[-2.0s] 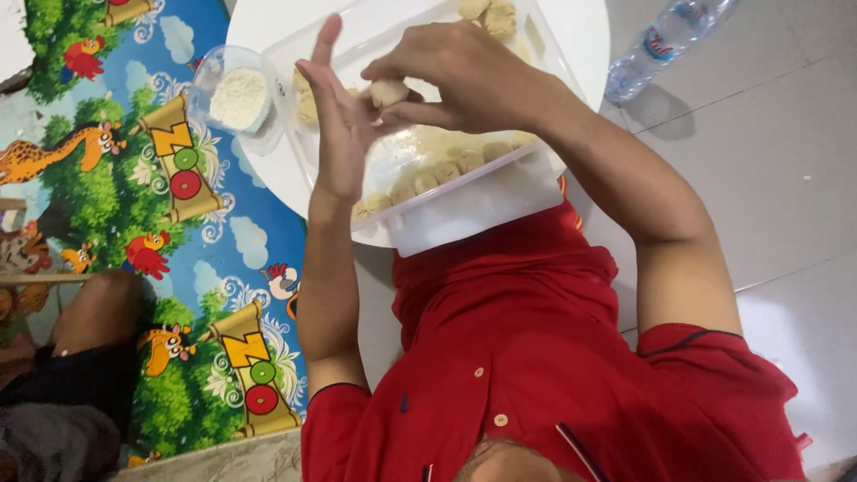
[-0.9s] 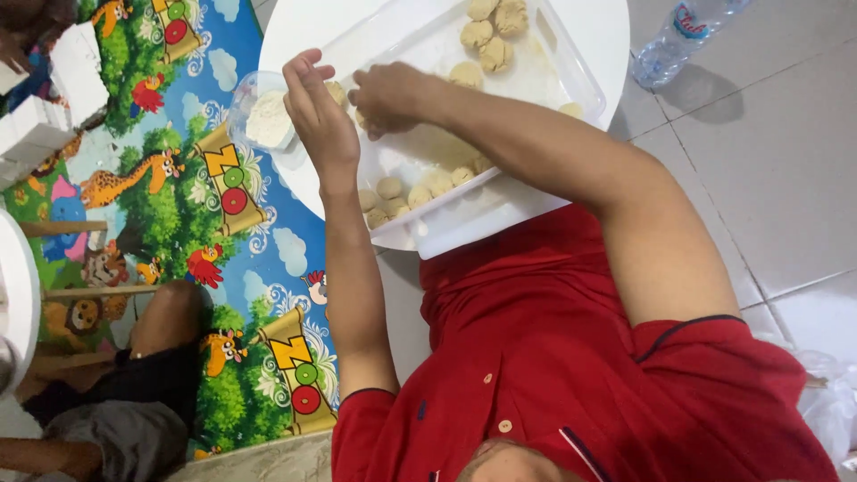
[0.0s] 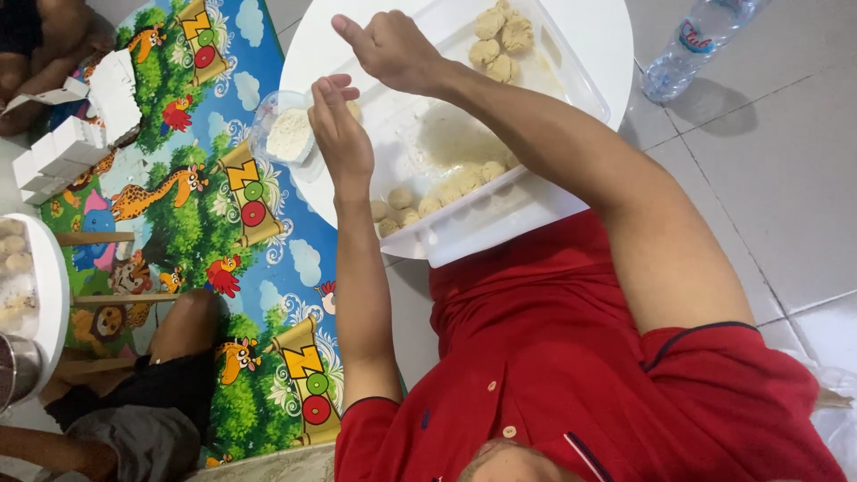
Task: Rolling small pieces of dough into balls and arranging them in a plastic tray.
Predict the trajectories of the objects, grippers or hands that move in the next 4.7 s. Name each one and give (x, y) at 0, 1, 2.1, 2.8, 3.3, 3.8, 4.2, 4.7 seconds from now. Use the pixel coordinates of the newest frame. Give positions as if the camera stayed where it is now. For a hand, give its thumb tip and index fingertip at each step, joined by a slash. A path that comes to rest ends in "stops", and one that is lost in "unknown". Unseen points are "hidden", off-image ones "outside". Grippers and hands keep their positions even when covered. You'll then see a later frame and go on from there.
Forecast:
small dough ball: hidden hidden (366, 66) (369, 71) (389, 102) (410, 133) (431, 165) (434, 166)
left hand: (321, 89)/(353, 79) (325, 88)/(364, 83) (327, 91)/(358, 84) (344, 85)/(370, 84) (350, 80)/(371, 88) (419, 123)/(425, 138) (433, 158)/(427, 117) (435, 152)/(441, 174)
right hand: (339, 27)/(386, 73) (355, 61)/(373, 83) (356, 42)/(373, 85) (345, 28)/(364, 86) (339, 43)/(372, 53) (439, 175)/(449, 140) (443, 176)/(472, 169) (451, 167)/(489, 177)

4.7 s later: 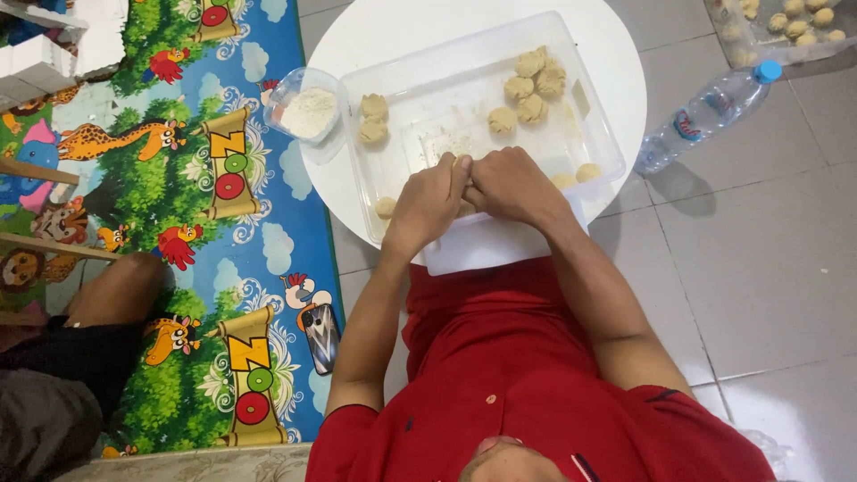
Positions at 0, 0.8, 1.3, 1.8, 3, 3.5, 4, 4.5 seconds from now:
small dough ball: (461, 170) (464, 175) (462, 180) (464, 179) (460, 188) (466, 192) (498, 145) (503, 138)
left hand: (464, 159)/(456, 182) (482, 182)/(454, 190) (476, 185)/(460, 194) (477, 181)/(459, 192) (480, 190)/(460, 200) (478, 196)/(461, 210) (464, 174)/(460, 170) (462, 177)/(461, 171)
right hand: (466, 178)/(500, 195) (473, 171)/(492, 184) (471, 187)/(492, 190) (477, 179)/(498, 189) (464, 200)/(482, 196) (468, 197)/(490, 199) (470, 158)/(466, 117) (474, 134)/(470, 129)

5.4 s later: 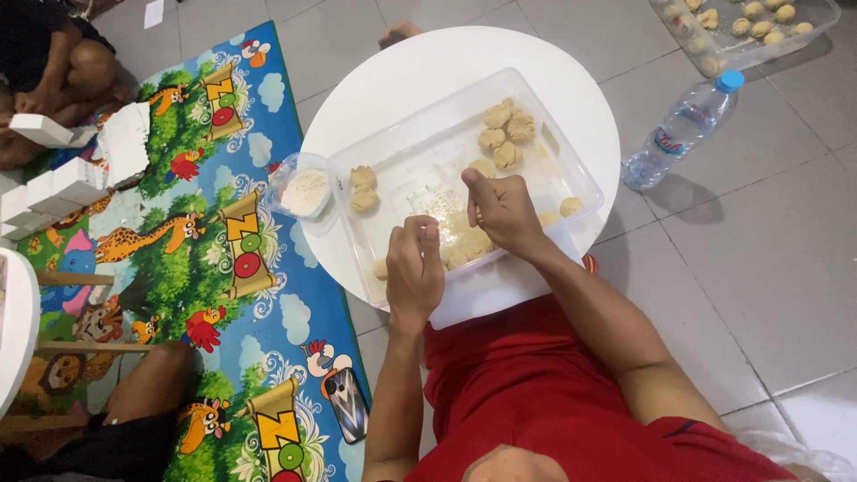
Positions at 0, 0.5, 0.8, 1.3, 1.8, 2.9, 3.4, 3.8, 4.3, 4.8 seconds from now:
small dough ball: (479, 192) (482, 195) (474, 204) (461, 219) (448, 234) (415, 207) (401, 221) (402, 225) (406, 225) (410, 226)
left hand: (428, 225)/(435, 223) (430, 223)/(437, 224) (429, 225)/(439, 224) (451, 227)/(440, 216) (459, 239)/(433, 190) (433, 198)/(415, 175) (413, 197)/(423, 223) (419, 206)/(419, 204) (415, 214)/(421, 214) (428, 232)/(421, 196)
right hand: (468, 170)/(471, 227) (453, 190)/(448, 184) (465, 179)/(491, 230) (438, 196)/(459, 234) (446, 199)/(429, 227) (447, 196)/(443, 217) (446, 190)/(452, 213) (441, 198)/(452, 215) (433, 230)/(431, 217) (435, 245)/(432, 228)

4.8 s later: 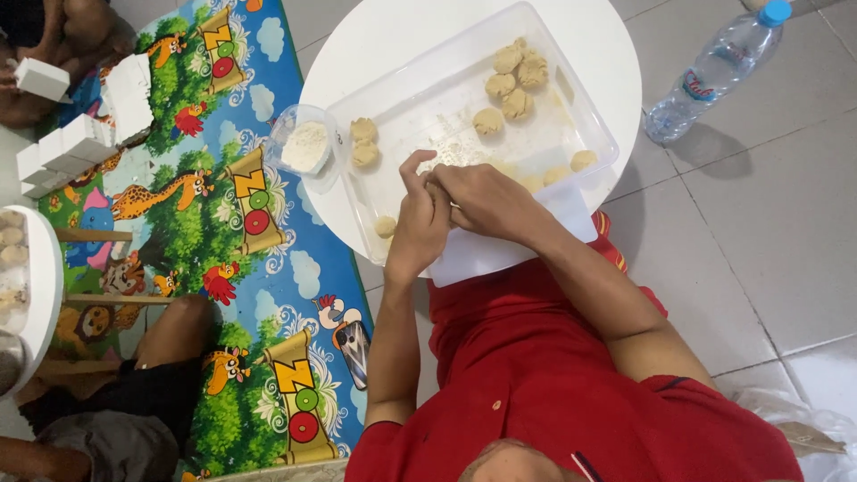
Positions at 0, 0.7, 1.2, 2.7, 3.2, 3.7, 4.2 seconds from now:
small dough ball: (420, 183) (427, 183) (440, 162) hidden hidden (485, 157) hidden
left hand: (438, 189)/(430, 150) (438, 177)/(440, 202) (444, 175)/(435, 173) (434, 167)/(439, 174) stops
right hand: (448, 203)/(443, 185) (434, 197)/(438, 170) (440, 176)/(424, 147) (459, 145)/(462, 169) (472, 139)/(487, 194) (454, 156)/(452, 142) (467, 152)/(448, 151)

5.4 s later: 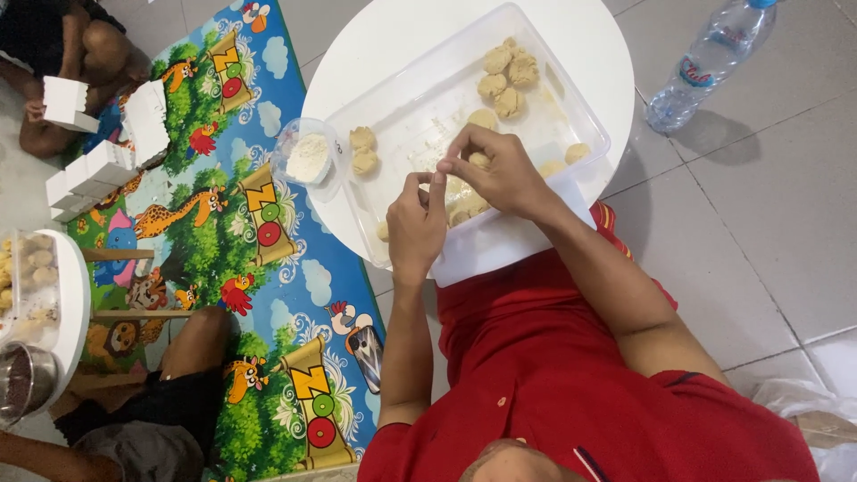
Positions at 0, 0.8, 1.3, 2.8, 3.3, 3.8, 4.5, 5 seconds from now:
small dough ball: (478, 161) (450, 174) (433, 182) (421, 179) (422, 184) (451, 169) (453, 182) (454, 191)
left hand: (436, 173)/(437, 181) (437, 173)/(436, 180) (413, 173)/(425, 161) (447, 185)/(433, 164) (425, 176)/(401, 132) (420, 181)/(412, 140) (417, 197)/(433, 179) (275, 176)/(275, 175)
right hand: (438, 166)/(449, 160) (455, 141)/(474, 194) (432, 188)/(412, 166) (426, 195)/(419, 160) (429, 203)/(414, 169) (443, 181)/(437, 173) (429, 192)/(449, 196) (426, 188)/(457, 202)

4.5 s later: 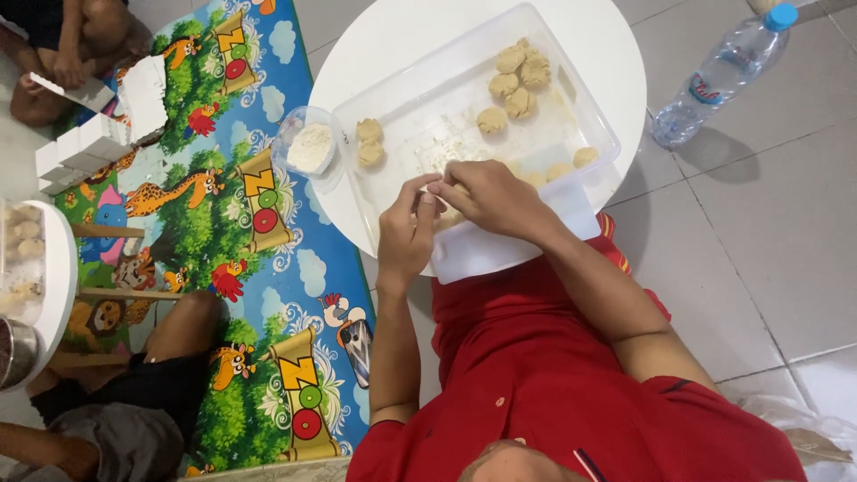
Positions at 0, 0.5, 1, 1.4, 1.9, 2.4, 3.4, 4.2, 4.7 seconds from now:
small dough ball: (461, 180) (462, 189) (462, 191) (455, 190) (446, 189) (437, 188) (442, 187) stops
small clear flour container: (308, 143) (308, 143) (325, 104) (352, 82) stops
left hand: (426, 192)/(442, 176) (279, 163)/(279, 163) (293, 119)/(287, 122) (293, 104)/(289, 98) (434, 159)/(435, 146) (450, 188)/(442, 168) (456, 196)/(445, 200) (458, 189)/(448, 202) (452, 194)/(447, 211)
right hand: (437, 188)/(456, 194) (434, 184)/(463, 200) (437, 183)/(463, 198) (439, 175)/(468, 198) (441, 197)/(437, 170) (448, 207)/(439, 174) (455, 206)/(455, 186) (455, 197)/(452, 179) (454, 211)/(451, 183)

